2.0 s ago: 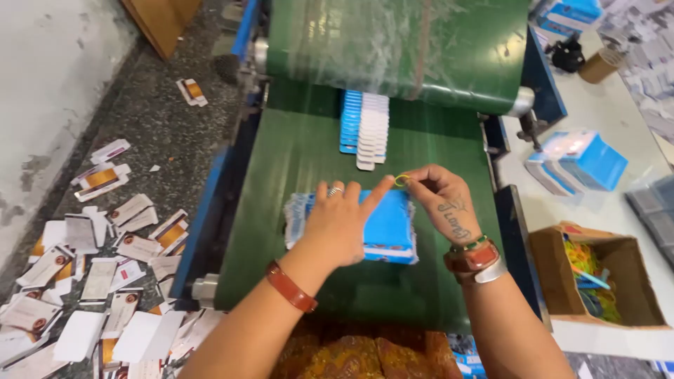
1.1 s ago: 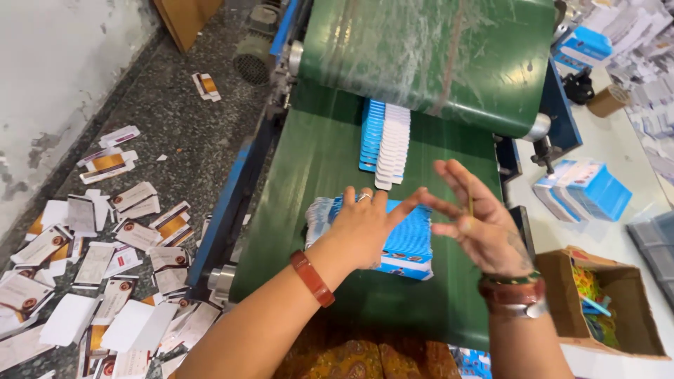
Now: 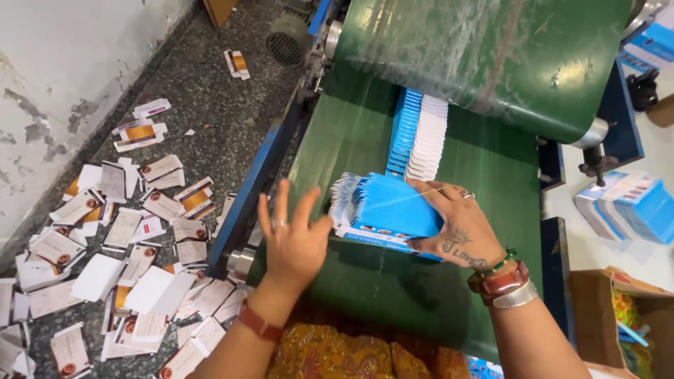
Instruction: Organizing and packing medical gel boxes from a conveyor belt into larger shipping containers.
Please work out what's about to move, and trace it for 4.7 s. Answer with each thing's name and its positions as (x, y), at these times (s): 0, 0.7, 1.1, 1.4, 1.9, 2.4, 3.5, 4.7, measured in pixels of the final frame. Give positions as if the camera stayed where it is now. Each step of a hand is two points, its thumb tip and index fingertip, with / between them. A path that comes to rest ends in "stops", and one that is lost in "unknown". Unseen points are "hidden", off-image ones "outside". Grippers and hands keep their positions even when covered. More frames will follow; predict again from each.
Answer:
stack of flat blue gel cartons: (388, 214) (384, 217) (395, 227) (399, 236) (396, 244) (398, 249) (442, 305) outside
left hand: (328, 223)/(327, 222) (325, 216)/(335, 189) (380, 247)/(391, 185) (390, 268)/(409, 200) (387, 273)/(408, 208) (352, 285)/(348, 185) (380, 277)/(373, 209) (363, 234)/(352, 203)
right hand: (411, 248)/(408, 181) (409, 260)/(407, 190) (409, 267)/(413, 195) (424, 285)/(456, 203) (438, 288)/(463, 218) (424, 313)/(477, 232) (467, 352)/(486, 274) (632, 322)/(635, 316)

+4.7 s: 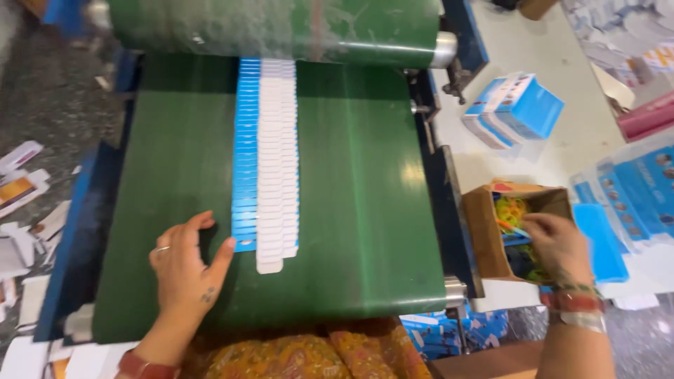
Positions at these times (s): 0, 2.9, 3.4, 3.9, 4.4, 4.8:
stack of flat blue gel cartons: (265, 163) (265, 163) (265, 163) (265, 163) (265, 163) (265, 207)
left hand: (231, 245)/(207, 215) outside (110, 374)/(93, 335) unknown
right hand: (528, 225)/(531, 218) (313, 337)/(306, 328) (309, 327)/(304, 319) (302, 343)/(295, 332) (342, 304)/(350, 270) (317, 280)/(310, 261)

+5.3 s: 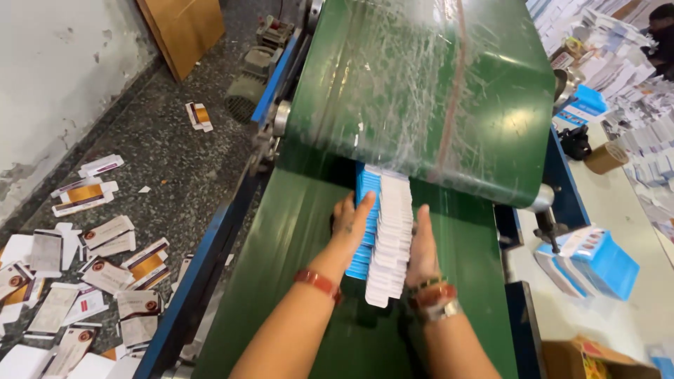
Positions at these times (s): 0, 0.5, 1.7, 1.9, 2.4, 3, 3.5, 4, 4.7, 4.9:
stack of flat blue gel cartons: (381, 234) (390, 230) outside outside outside (344, 354) (330, 327) (312, 338) outside outside
yellow rubber band: hidden hidden hidden hidden hidden hidden (418, 303) (396, 277) (335, 264) (339, 258)
left hand: (369, 196)/(355, 193) (373, 180)/(357, 188) outside/(371, 366) outside/(341, 353) (372, 378)/(382, 298) (342, 347)/(369, 263) (364, 311)/(388, 251) (381, 291)/(390, 245) (285, 282)/(304, 241) (292, 288)/(315, 240)
right hand: (423, 209)/(384, 210) (398, 189)/(386, 194) outside outside (418, 351)/(399, 324) (426, 291)/(431, 252) (408, 322)/(422, 282) (379, 330)/(380, 265) (374, 354)/(372, 278) (375, 360)/(371, 282)

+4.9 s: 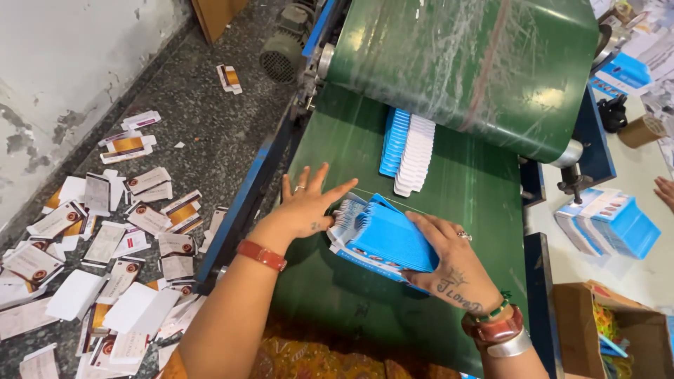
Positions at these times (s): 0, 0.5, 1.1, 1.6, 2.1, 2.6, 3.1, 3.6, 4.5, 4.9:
stack of flat blue gel cartons: (385, 238) (384, 236) (396, 249) (401, 262) (398, 268) (392, 269) (413, 306) outside outside outside
left hand: (330, 224)/(353, 181) (330, 226)/(357, 184) (392, 286)/(412, 205) (389, 287)/(407, 225) (385, 304)/(409, 224) (345, 301)/(344, 214) (364, 330)/(366, 244) (393, 323)/(404, 302) (410, 321)/(412, 306) (411, 340)/(416, 327)
right hand: (407, 281)/(409, 214) (406, 284)/(408, 215) (407, 293)/(414, 220) (454, 303)/(461, 245) (506, 287)/(522, 245) (400, 331)/(441, 249) (422, 355)/(453, 289) outside (572, 320)/(571, 317) (615, 315)/(617, 314)

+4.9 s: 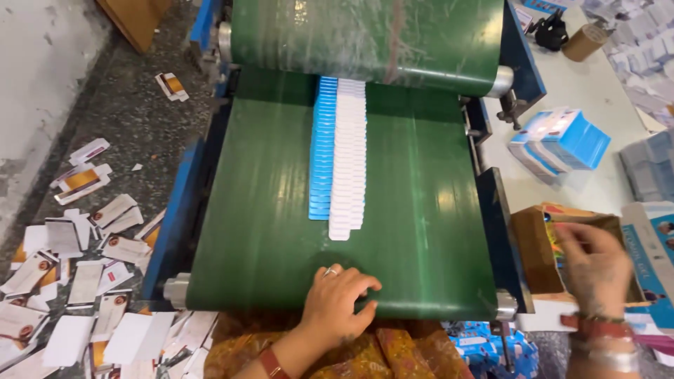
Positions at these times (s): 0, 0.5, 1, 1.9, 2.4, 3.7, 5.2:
red rubber band: (554, 225) (343, 290) (338, 302) (302, 284) hidden hidden hidden
green rubber band: hidden hidden hidden hidden hidden (369, 293) (380, 332)
left hand: (371, 306)/(374, 292) (337, 289)/(333, 281) (325, 295)/(319, 291) (305, 286)/(307, 274) (206, 269)/(200, 246) (363, 310)/(358, 288) (371, 327)/(377, 305)
right hand: (559, 230)/(562, 229) (346, 299)/(346, 291) (356, 320)/(355, 319) (461, 272)/(461, 251) (549, 252)/(541, 253) (380, 301)/(380, 283) (417, 303)/(379, 300)

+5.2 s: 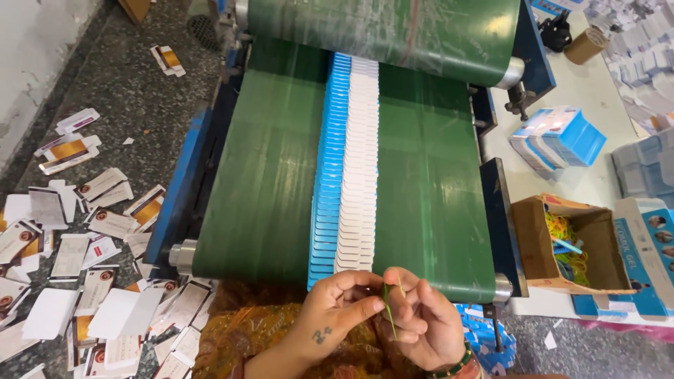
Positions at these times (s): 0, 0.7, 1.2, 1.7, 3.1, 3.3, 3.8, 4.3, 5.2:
stack of flat blue gel cartons: (345, 172) (345, 172) (345, 172) (342, 197) (352, 147) (350, 148) (373, 176) (366, 221) (349, 173)
green rubber band: (389, 308) (417, 264) (544, 245) hidden hidden hidden hidden hidden hidden
left hand: (380, 303)/(385, 284) (353, 283)/(355, 278) (301, 286)/(304, 270) (328, 265)/(310, 238) (339, 95)/(331, 100) (341, 116)/(331, 112) (354, 204)/(338, 175) (364, 252)/(333, 182) (345, 212)/(369, 139)
right hand: (428, 281)/(390, 277) (427, 286)/(414, 247) (554, 248)/(606, 225) (380, 258)/(356, 251) (367, 92)/(355, 101) (368, 119)/(351, 129) (383, 182)/(366, 177) (375, 251)/(358, 222) (476, 198)/(491, 175)

